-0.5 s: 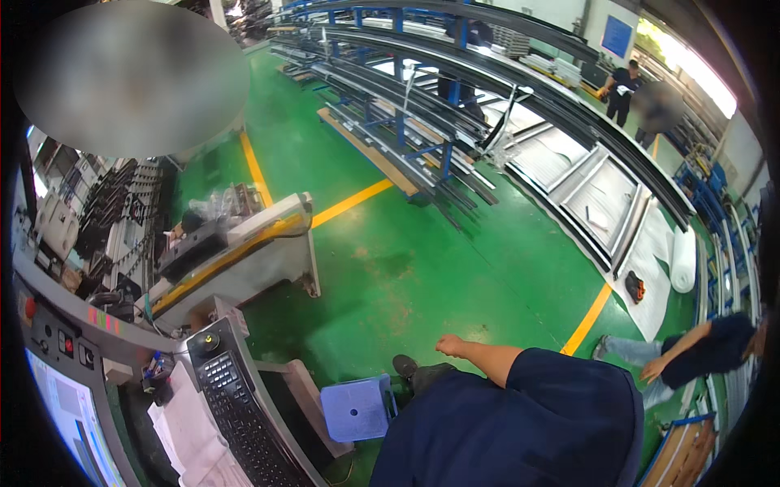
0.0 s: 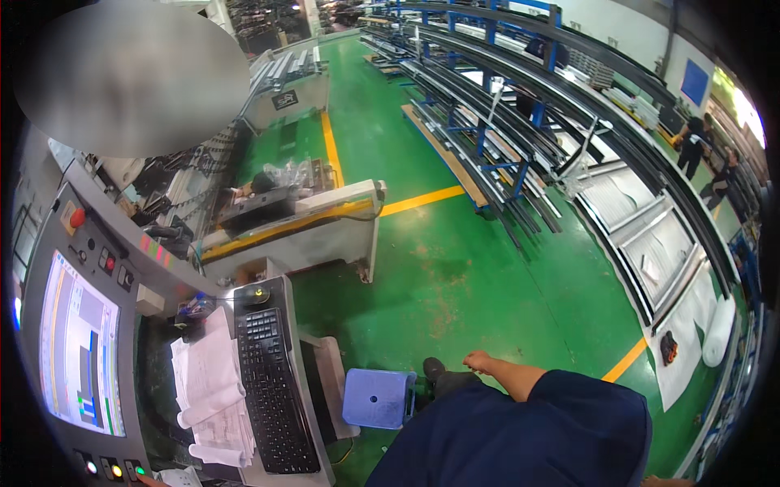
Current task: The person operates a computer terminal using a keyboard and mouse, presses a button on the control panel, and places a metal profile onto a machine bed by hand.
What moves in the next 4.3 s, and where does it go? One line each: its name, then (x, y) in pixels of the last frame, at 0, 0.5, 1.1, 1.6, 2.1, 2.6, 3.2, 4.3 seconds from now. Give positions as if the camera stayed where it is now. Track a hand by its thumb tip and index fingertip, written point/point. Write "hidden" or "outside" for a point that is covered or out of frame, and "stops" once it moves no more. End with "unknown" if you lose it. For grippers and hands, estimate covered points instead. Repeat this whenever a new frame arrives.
right hand: (460, 361)/(463, 363) (444, 358)/(450, 360) (464, 342)/(466, 344) (453, 335)/(456, 332) (455, 332)/(456, 331) (449, 342)/(451, 338) (448, 343)/(450, 342) (448, 350)/(450, 350)

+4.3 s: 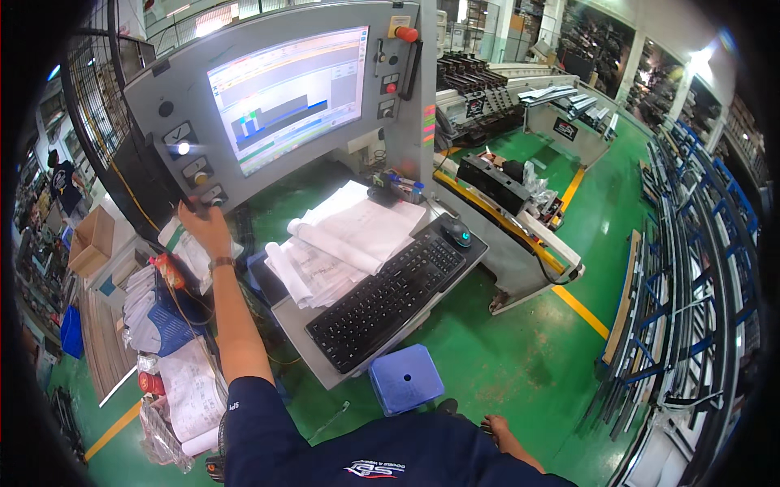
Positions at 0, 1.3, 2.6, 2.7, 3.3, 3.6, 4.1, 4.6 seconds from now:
left hand: (210, 208)/(185, 199) (313, 340)/(287, 335) (312, 344)/(296, 343) stops
right hand: (485, 414)/(484, 416) (446, 237)/(446, 218) stops

